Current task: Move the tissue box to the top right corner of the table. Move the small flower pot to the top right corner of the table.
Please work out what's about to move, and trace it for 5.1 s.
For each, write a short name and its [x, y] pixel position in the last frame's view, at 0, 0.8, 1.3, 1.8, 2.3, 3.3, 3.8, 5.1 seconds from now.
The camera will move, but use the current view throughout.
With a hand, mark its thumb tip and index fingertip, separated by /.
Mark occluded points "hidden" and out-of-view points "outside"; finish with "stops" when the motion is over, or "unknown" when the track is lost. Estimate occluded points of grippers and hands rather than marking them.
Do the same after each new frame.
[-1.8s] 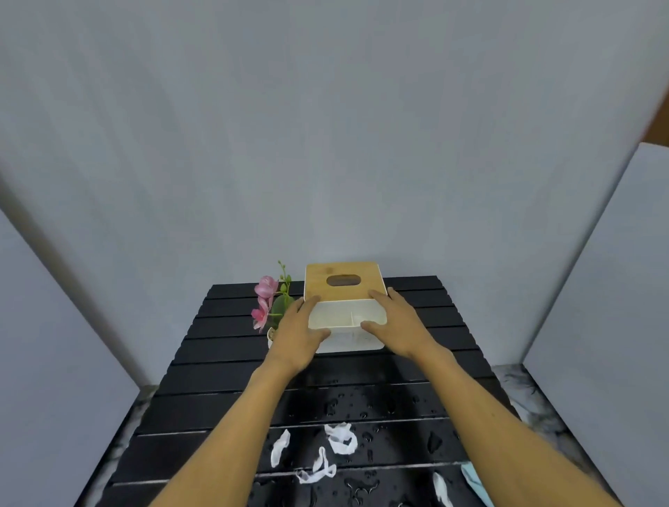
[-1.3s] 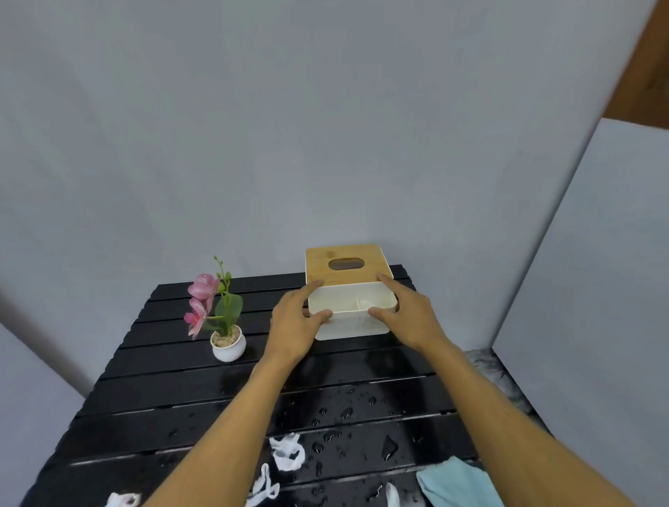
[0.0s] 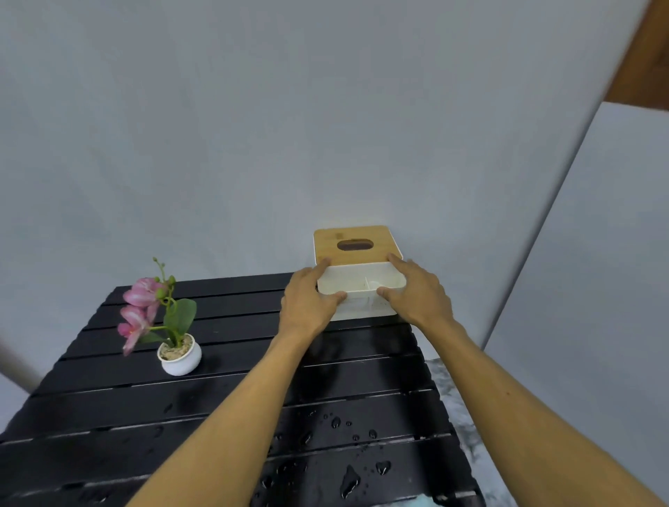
small white pot with pink orchid: [174, 331] [174, 331] [174, 331] [173, 329] [241, 312] [283, 267] [284, 258] [272, 273]
left hand: [343, 289]/[327, 257] [128, 427]/[130, 381] [142, 386]/[139, 354] [155, 378]/[159, 350] [201, 355]/[202, 328] [228, 328]/[227, 304] [228, 328]/[227, 304] [72, 411]/[93, 364]
right hand: [380, 285]/[393, 249] [210, 411]/[235, 371] [164, 393]/[196, 351] [149, 368]/[169, 341] [223, 343]/[240, 326] [273, 289]/[287, 276] [274, 280]/[290, 268] [309, 434]/[318, 394]

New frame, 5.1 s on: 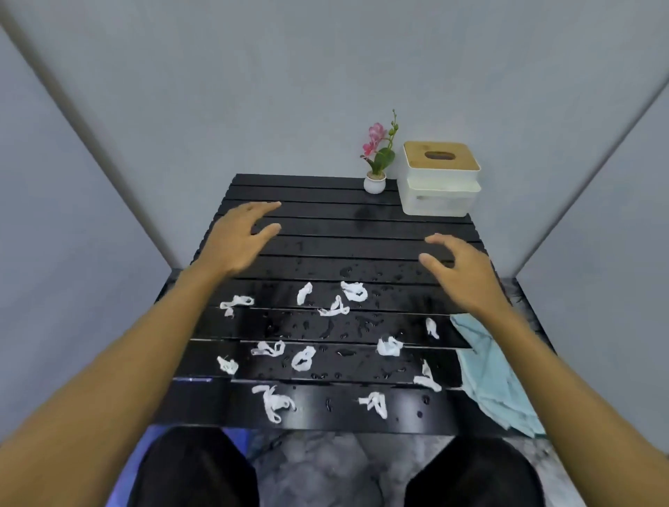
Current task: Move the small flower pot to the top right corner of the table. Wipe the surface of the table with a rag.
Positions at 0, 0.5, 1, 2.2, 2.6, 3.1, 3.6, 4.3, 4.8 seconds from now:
light blue rag: [497, 376] [488, 351] [489, 352] [446, 325] [435, 339] [359, 347] [469, 295] [431, 302] [340, 318]
crumpled white tissue scrap: [304, 293] [304, 293] [304, 293] [304, 293] [304, 293] [304, 293] [304, 293] [304, 293] [284, 302]
left hand: [277, 224]/[279, 202] [209, 355]/[211, 325] [208, 355]/[210, 331] [207, 354]/[210, 330] [209, 355]/[211, 331] [209, 353]/[211, 330] [207, 355]/[211, 331] [209, 352]/[208, 326] [207, 353]/[207, 326]
right hand: [422, 255]/[425, 238] [478, 359]/[483, 330] [471, 354]/[484, 324] [463, 304]/[452, 291] [411, 332]/[428, 306] [350, 330]/[339, 314] [467, 259]/[457, 236] [409, 294]/[417, 270] [320, 302]/[311, 285]

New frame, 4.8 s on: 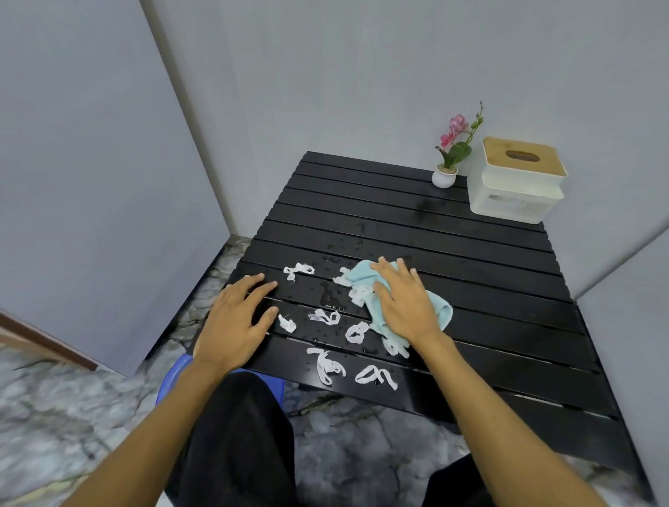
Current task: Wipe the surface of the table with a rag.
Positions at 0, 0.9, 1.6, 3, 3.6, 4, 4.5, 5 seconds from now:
light blue rag: [391, 303] [476, 346] [391, 323] [408, 305] [325, 299] [363, 279] [464, 307] [454, 298]
crumpled white tissue scrap: [343, 276] [331, 283] [331, 283] [331, 283] hidden hidden hidden hidden
right hand: [379, 281]/[371, 264] [461, 332]/[459, 303] [370, 305]/[375, 283] [396, 299]/[405, 277] [325, 290]/[324, 277] [367, 239]/[375, 238] [457, 264]/[460, 255] [428, 285]/[442, 263]

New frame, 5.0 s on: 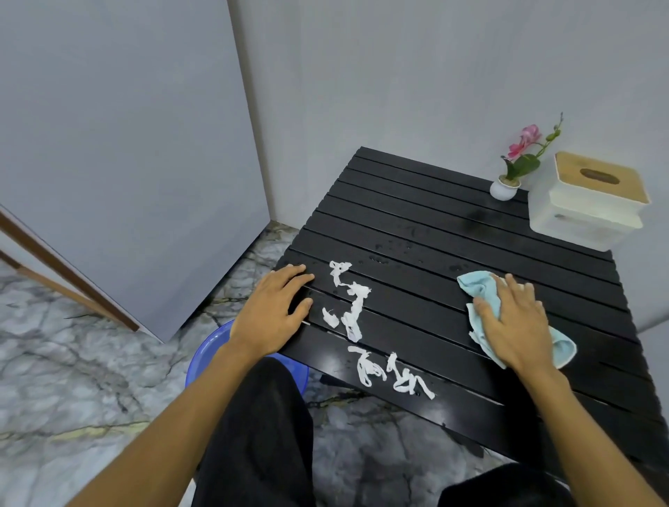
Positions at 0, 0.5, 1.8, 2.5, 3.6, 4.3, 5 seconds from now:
light blue rag: [505, 319] [416, 282] [511, 400] [439, 380] [432, 330] [408, 325] [383, 320]
crumpled white tissue scrap: [411, 381] [411, 381] [411, 381] [394, 371] hidden hidden hidden
right hand: [479, 301]/[495, 281] [394, 268]/[401, 249] [493, 381]/[498, 342] [418, 357]/[431, 324] [425, 305]/[427, 295] [392, 313]/[401, 286] [366, 308]/[377, 282]

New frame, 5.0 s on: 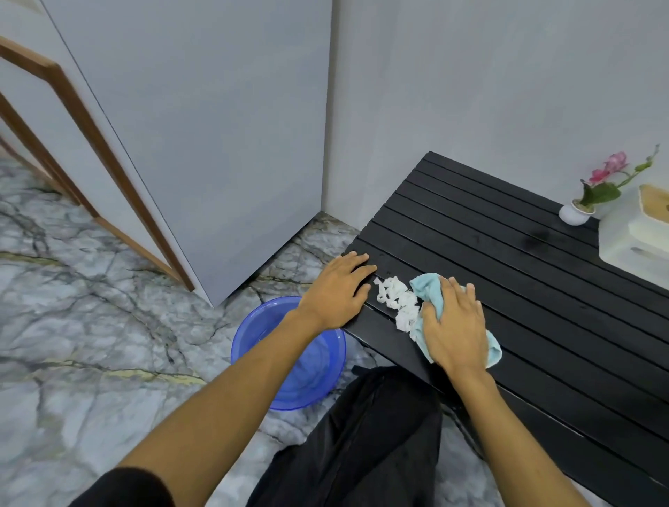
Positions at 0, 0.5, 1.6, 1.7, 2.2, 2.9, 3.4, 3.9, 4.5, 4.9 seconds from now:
light blue rag: [444, 319] [382, 288] [373, 278] [350, 282] [418, 316] [522, 379] [641, 443] outside [609, 316] [539, 272]
left hand: [366, 283]/[373, 263] [255, 305]/[253, 291] [236, 327]/[235, 312] [239, 321]/[237, 307] [334, 253]/[337, 231] [381, 280]/[387, 259] [397, 275]/[398, 254] [414, 250]/[413, 231] stops
right hand: [430, 305]/[442, 283] [371, 275]/[373, 257] [353, 271]/[357, 251] [335, 273]/[331, 256] [399, 301]/[414, 280] [508, 364]/[527, 339] [622, 419]/[649, 402] [666, 383]/outside [595, 299]/[616, 291] [525, 258]/[541, 247]

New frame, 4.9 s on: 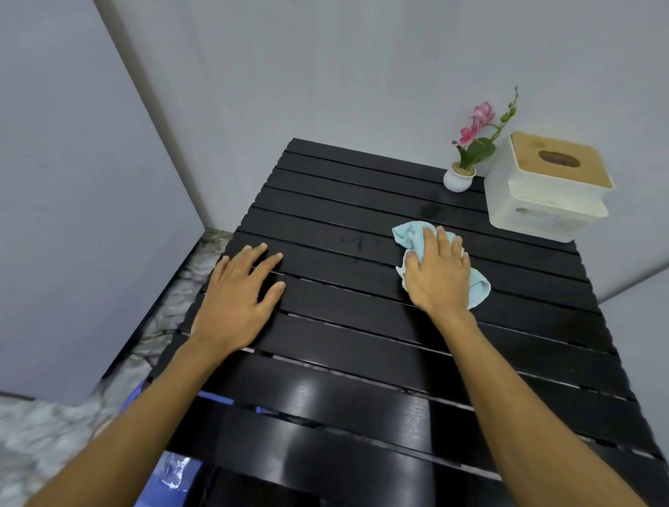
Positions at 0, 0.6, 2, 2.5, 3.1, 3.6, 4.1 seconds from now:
light blue rag: [432, 263] [357, 238] [279, 436] [477, 449] [605, 473] [593, 465] [595, 470]
left hand: [279, 281]/[278, 253] [274, 282]/[274, 253] [180, 368]/[185, 324] [242, 361]/[246, 323] stops
right hand: [414, 253]/[429, 232] [335, 235]/[342, 212] [250, 456]/[247, 399] [464, 453]/[467, 404] [599, 467]/[605, 426] [591, 463]/[606, 431] [591, 467]/[604, 435]

